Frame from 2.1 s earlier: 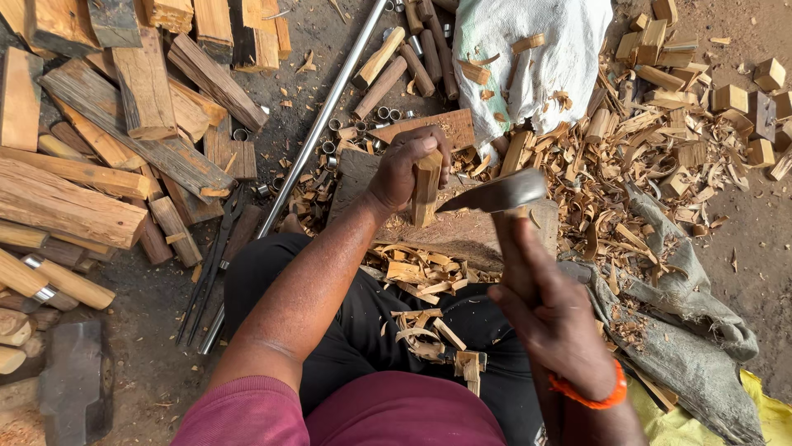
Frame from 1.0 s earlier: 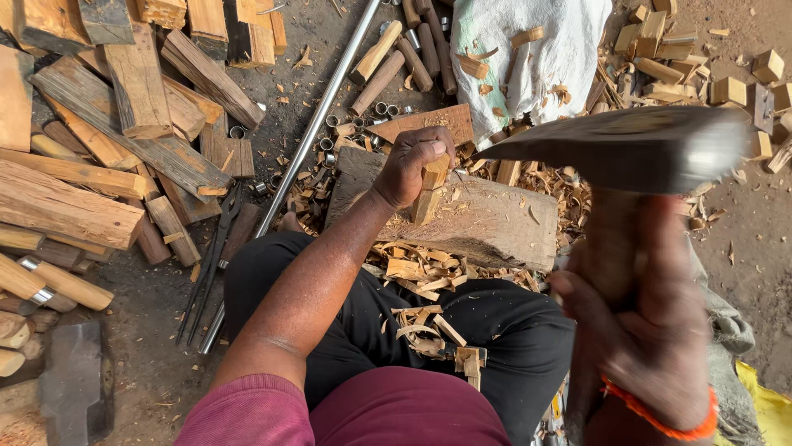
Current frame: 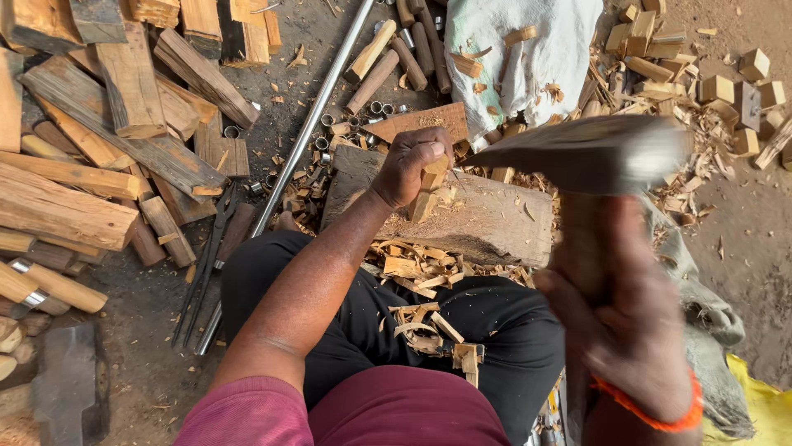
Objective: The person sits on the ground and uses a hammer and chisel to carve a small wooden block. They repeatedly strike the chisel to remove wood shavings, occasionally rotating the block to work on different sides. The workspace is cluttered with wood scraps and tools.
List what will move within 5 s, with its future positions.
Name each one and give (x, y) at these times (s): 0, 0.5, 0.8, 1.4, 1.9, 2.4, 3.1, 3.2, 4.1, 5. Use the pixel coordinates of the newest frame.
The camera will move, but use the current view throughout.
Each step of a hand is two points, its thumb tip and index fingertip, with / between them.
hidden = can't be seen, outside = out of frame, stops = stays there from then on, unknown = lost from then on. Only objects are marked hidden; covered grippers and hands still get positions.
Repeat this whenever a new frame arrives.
adze hammer with steel head and wooden handle: (588, 198) (559, 200) (470, 209) (457, 226) (458, 224) (453, 225) (534, 218) (515, 222) (570, 211) (476, 216)
left hand: (436, 150)/(444, 165) (434, 145)/(442, 159) (436, 143)/(444, 158) (424, 135)/(439, 151) (422, 133)/(437, 149) (422, 135)/(437, 149) (420, 131)/(435, 146) (421, 132)/(434, 148) (435, 144)/(442, 156) (437, 137)/(445, 151)
right hand: (552, 294)/(632, 209) (529, 289)/(584, 204) (468, 273)/(483, 190) (463, 284)/(465, 218) (460, 277)/(468, 210) (456, 280)/(469, 212) (506, 288)/(551, 221) (489, 284)/(524, 216) (529, 292)/(600, 213) (467, 284)/(493, 209)

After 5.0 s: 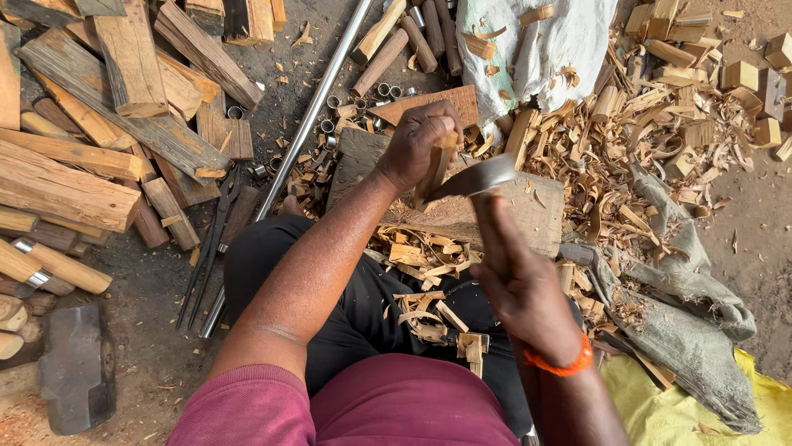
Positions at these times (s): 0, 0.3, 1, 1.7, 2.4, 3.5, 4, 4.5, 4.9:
adze hammer with steel head and wooden handle: (485, 204) (579, 216) (503, 200) (530, 195) (593, 217) (471, 213) (472, 202) (514, 189) (715, 212)
right hand: (474, 274)/(504, 197) (539, 296)/(608, 230) (488, 272)/(514, 204) (511, 275)/(555, 204) (533, 278)/(589, 199) (469, 277)/(488, 208) (467, 273)/(487, 191) (497, 255)/(546, 159) (621, 315)/(763, 237)

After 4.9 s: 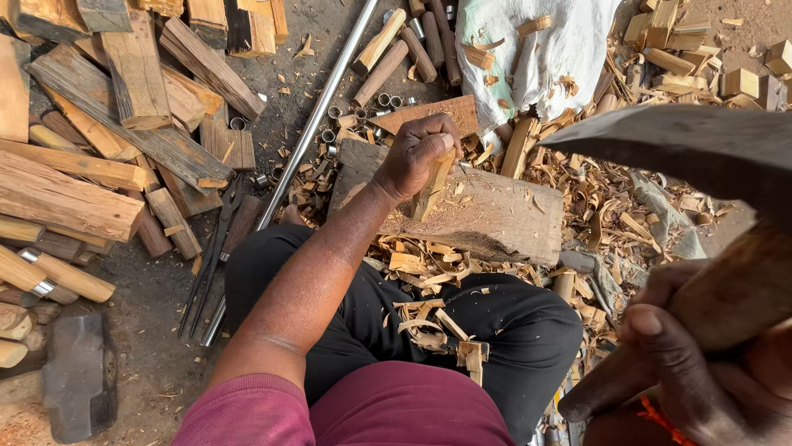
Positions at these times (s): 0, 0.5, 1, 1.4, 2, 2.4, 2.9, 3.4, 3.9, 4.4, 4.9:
adze hammer with steel head and wooden handle: (712, 223) (515, 215) (535, 214) (489, 208) (530, 213) (476, 213) (465, 219) (464, 220) (466, 222) (462, 224) (516, 221)
small carved wooden block: (433, 183) (431, 179) (430, 182) (434, 177) (432, 178) (433, 177) (435, 179) (432, 177) (420, 172) (424, 176) (428, 175)
left hand: (448, 140)/(451, 152) (440, 129)/(447, 144) (441, 134)/(447, 146) (445, 132)/(450, 146) (443, 125)/(446, 144) (444, 132)/(449, 147) (444, 134)/(449, 148) (441, 135)/(448, 147) (429, 114)/(439, 136) (431, 121)/(443, 142) (438, 123)/(439, 136)
right hand: (620, 325)/(759, 249) (503, 296)/(537, 224) (516, 288)/(558, 221) (476, 267)/(508, 191) (508, 283)/(543, 211) (478, 269)/(502, 196) (470, 270)/(489, 202) (462, 277)/(479, 211) (459, 281)/(477, 211) (462, 277)/(478, 205) (502, 288)/(532, 218)

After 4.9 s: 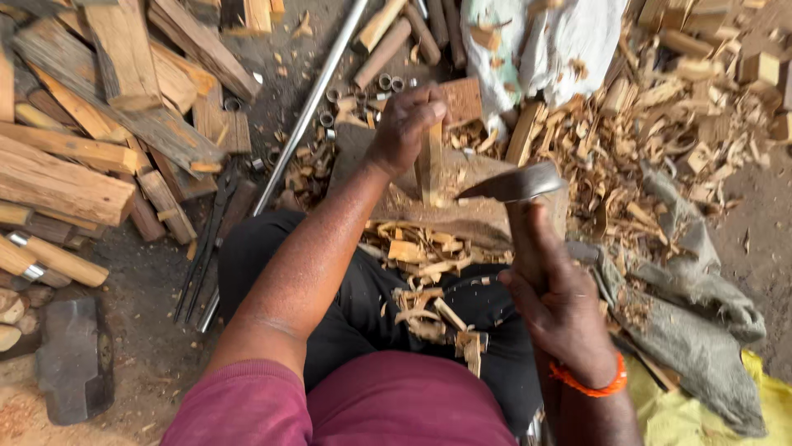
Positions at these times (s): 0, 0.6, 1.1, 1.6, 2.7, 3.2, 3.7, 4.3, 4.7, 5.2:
adze hammer with steel head and wooden handle: (520, 211) (515, 205) (523, 221) (524, 208) (483, 172) (477, 159) (494, 178) (505, 211) (506, 206) (505, 197)
small carved wooden block: (429, 161) (422, 149) (434, 161) (421, 156) (349, 146) (268, 185) (379, 117) (415, 153) (435, 224) (432, 233)
left hand: (441, 107)/(442, 120) (421, 85)/(435, 101) (441, 110)/(440, 118) (421, 99)/(434, 118) (346, 183)/(342, 144) (279, 226)/(293, 185) (410, 132)/(414, 109) (421, 120)/(433, 129) (437, 259)/(434, 241) (400, 256)/(445, 243)
right hand: (503, 279)/(536, 207) (506, 267)/(533, 206) (496, 280)/(537, 208) (509, 283)/(546, 206) (474, 243)/(506, 181) (474, 228)/(501, 166) (480, 237)/(517, 181) (484, 267)/(526, 208) (487, 261)/(529, 208) (484, 253)/(527, 199)

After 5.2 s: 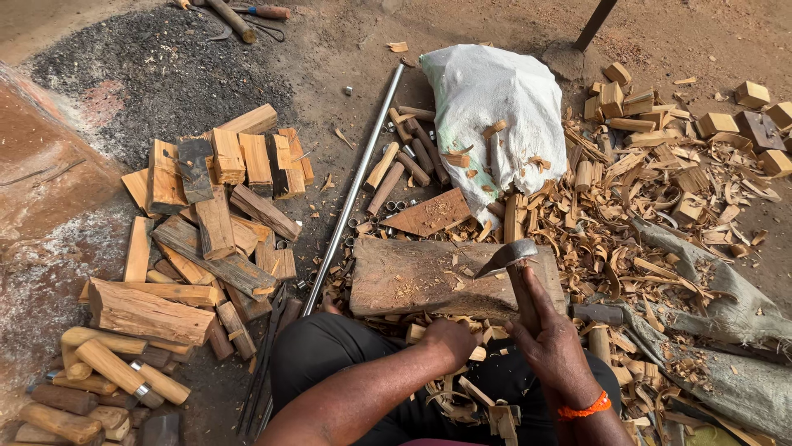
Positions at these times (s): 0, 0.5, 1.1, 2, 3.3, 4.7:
adze hammer with steel head and wooden handle: (516, 275) (517, 275) (579, 312) (577, 324) stops
small carved wooden block: (468, 327) (441, 297) (398, 247) (411, 307) stops
left hand: (438, 352)/(479, 333) (441, 337)/(467, 322) (392, 261)/(385, 223) (445, 363)/(408, 321) (449, 350)/(422, 327) (632, 237)/(614, 173)
right hand: (507, 328)/(531, 271) (511, 321)/(530, 264) (564, 297)/(596, 262) (453, 361)/(481, 321) (449, 354)/(463, 315) (601, 269)/(615, 240)

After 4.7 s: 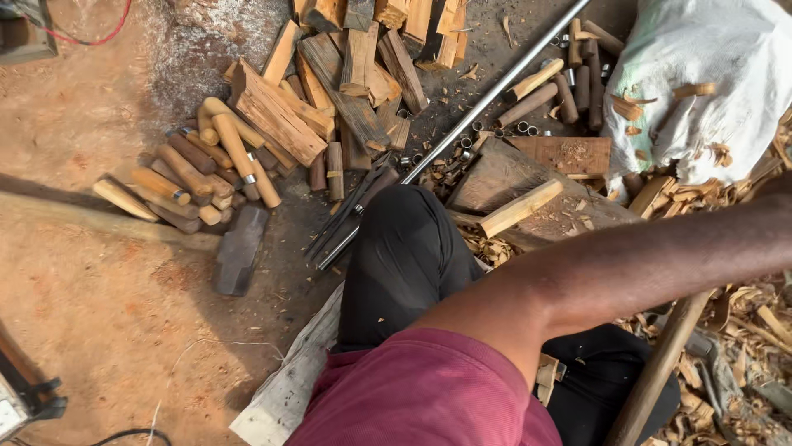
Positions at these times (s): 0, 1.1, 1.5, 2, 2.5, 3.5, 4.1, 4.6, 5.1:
adze hammer with steel head and wooden handle: (668, 347) (668, 347) (668, 347) (668, 347) (668, 347) (668, 347) (666, 309) (670, 259) (615, 269)
small carved wooden block: (521, 207) (521, 207) (521, 207) (521, 207) (521, 207) (521, 207) (484, 228) (619, 186) (587, 138)
thin wooden stick: hidden hidden hidden hidden hidden hidden hidden (563, 147) (569, 116)
handful of wood shavings: hidden hidden (538, 273) (537, 277) (564, 267) hidden hidden hidden hidden
left hand: outside (508, 287)/(512, 278) (538, 293)/(548, 279) (524, 284)/(540, 264) (528, 314)/(554, 284) (493, 262)/(484, 260) (480, 263)/(500, 250) (551, 182)/(557, 158) (568, 163)/(568, 154)
right hand: (715, 294)/(751, 275) (516, 294)/(532, 275) (521, 293)/(529, 270) (525, 290)/(526, 269) (572, 273)/(546, 255) (520, 226)/(589, 197) (621, 314)/(686, 302) (613, 326)/(663, 277) (573, 327)/(630, 276)

